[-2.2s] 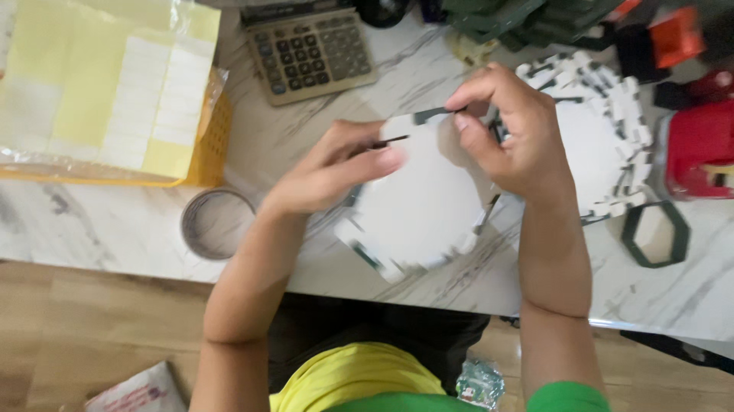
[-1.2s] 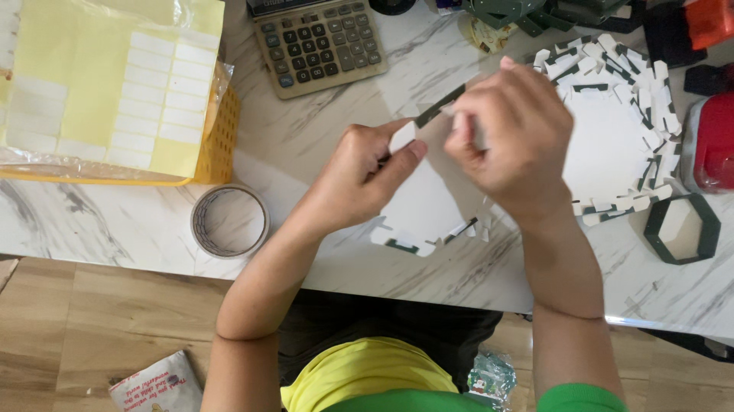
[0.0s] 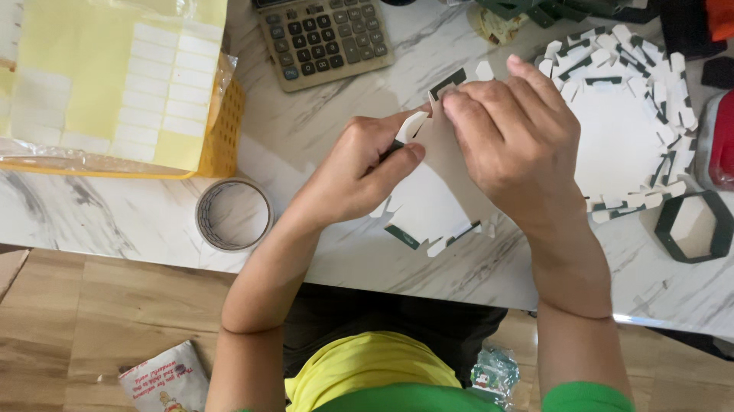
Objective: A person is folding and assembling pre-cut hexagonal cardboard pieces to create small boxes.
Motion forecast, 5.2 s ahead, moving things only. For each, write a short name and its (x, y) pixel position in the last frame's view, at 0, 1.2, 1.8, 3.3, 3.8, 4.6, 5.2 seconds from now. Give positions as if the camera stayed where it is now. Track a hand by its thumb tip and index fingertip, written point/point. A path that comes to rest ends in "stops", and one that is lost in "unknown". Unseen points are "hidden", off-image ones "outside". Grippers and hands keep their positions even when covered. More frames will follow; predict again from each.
white hexagonal cardboard box blank with green flaps: (440, 169) (465, 116) (437, 157) (435, 83) (440, 177) (432, 175) (418, 99)
left hand: (421, 147)/(426, 141) (404, 151)/(414, 68) (420, 135)/(397, 155) (378, 96)/(345, 126) (414, 138)/(393, 154) (419, 147)/(401, 162) (354, 104)/(361, 68)
right hand: (458, 91)/(451, 105) (537, 50)/(541, 11) (442, 85)/(441, 95) (561, 42)/(530, 27) (456, 92)/(458, 75) (471, 90)/(460, 110) (520, 50)/(535, 57)

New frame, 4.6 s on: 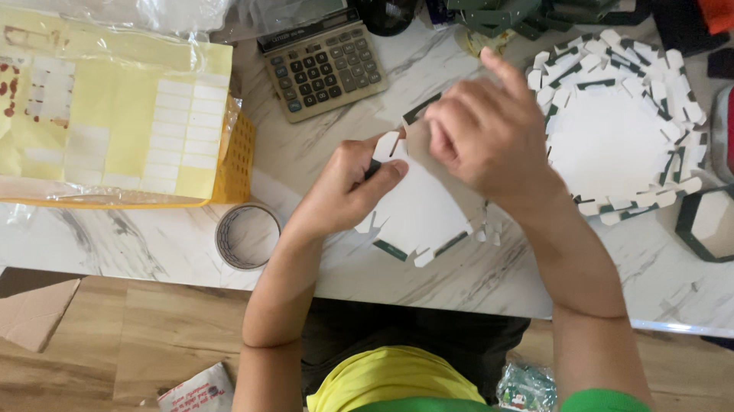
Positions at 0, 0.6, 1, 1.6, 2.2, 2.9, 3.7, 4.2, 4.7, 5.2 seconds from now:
white hexagonal cardboard box blank with green flaps: (420, 189) (402, 121) (427, 178) (417, 184) (422, 175) (426, 173) (418, 157) (426, 180) (437, 210) (432, 208)
left hand: (405, 164)/(389, 179) (344, 130)/(347, 99) (348, 215)/(392, 123) (400, 170)/(392, 183) (388, 161)/(403, 141) (413, 175)/(433, 142) (411, 174)/(427, 131) (402, 175)/(396, 187) (414, 198)/(430, 184) (408, 197)/(425, 187)
right hand: (447, 109)/(441, 127) (491, 69)/(508, 73) (468, 95)/(468, 74) (431, 110)/(429, 115) (459, 103)/(462, 111) (455, 113)/(445, 123) (458, 116)/(457, 131) (444, 121)/(444, 119) (448, 166)/(464, 168) (448, 157)/(457, 165)

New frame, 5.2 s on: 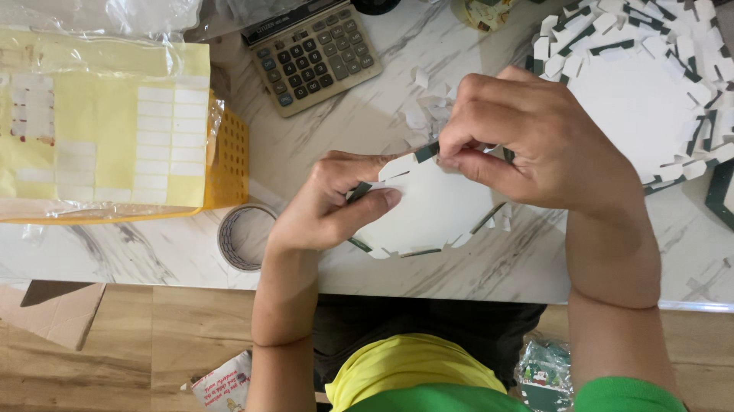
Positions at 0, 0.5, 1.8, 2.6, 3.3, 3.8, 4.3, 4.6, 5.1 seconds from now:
white hexagonal cardboard box blank with green flaps: (427, 203) (403, 147) (376, 310) (365, 312) (381, 309) (367, 298) (359, 298) (359, 301) (387, 361)
left hand: (400, 193)/(419, 181) (356, 142)/(360, 113) (339, 305)/(336, 317) (294, 306)/(338, 298) (345, 314)/(355, 317) (326, 306)/(311, 326) (321, 291)/(321, 264) (313, 293)/(327, 273) (349, 345)/(351, 317)
right hand: (441, 147)/(450, 155) (567, 75)/(583, 71) (408, 271)/(391, 255) (381, 270)/(367, 263) (393, 263)/(373, 260) (392, 256)/(391, 254) (379, 270)/(358, 249) (375, 259)/(356, 253) (434, 331)/(424, 332)

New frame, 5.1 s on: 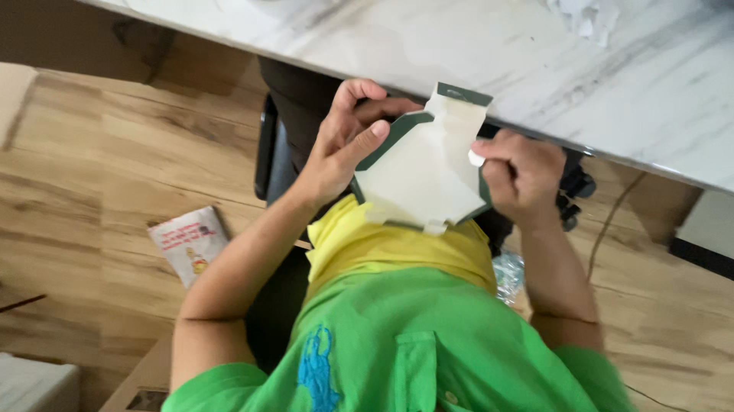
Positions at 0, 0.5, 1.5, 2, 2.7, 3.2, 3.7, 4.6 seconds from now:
white hexagonal cardboard box blank with green flaps: (422, 169) (442, 207) (439, 224) (432, 223) (429, 228) (444, 221) (474, 164) (452, 200)
left hand: (389, 130)/(397, 101) (427, 181)/(454, 170) (443, 183)/(470, 180) (445, 181)/(464, 177) (442, 195)/(467, 188) (445, 174)/(456, 178) (417, 166)/(417, 117) (441, 191)/(445, 173)
right hand: (481, 151)/(468, 150) (515, 186)/(524, 146) (510, 213)/(495, 181) (495, 200)/(484, 175) (483, 195)/(480, 182) (481, 177)/(483, 172) (522, 162)/(532, 141) (499, 178)/(496, 157)

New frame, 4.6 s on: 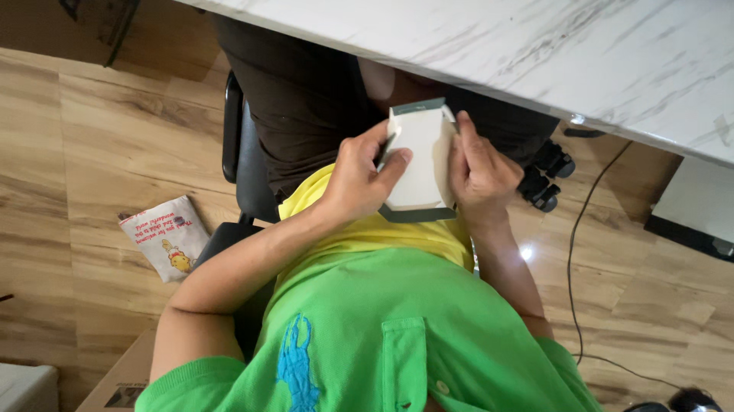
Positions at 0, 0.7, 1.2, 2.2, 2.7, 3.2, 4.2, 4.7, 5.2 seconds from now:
white hexagonal cardboard box blank with green flaps: (417, 166) (410, 164) (406, 177) (412, 179) (412, 185) (412, 187) (414, 189) (406, 188) (407, 128)
left hand: (405, 156)/(409, 137) (385, 152)/(383, 108) (382, 164)/(395, 143) (405, 154)/(417, 149) (399, 155)/(397, 132) (402, 150)/(422, 151) (402, 170)/(424, 142) (391, 153)/(408, 143) (370, 129)/(391, 79)
right hand: (465, 142)/(461, 120) (445, 149)/(455, 148) (444, 173)/(440, 156) (444, 151)/(444, 152) (439, 157)/(451, 123) (442, 163)/(434, 158) (427, 161)/(425, 139) (423, 154)/(424, 148) (537, 116)/(521, 87)

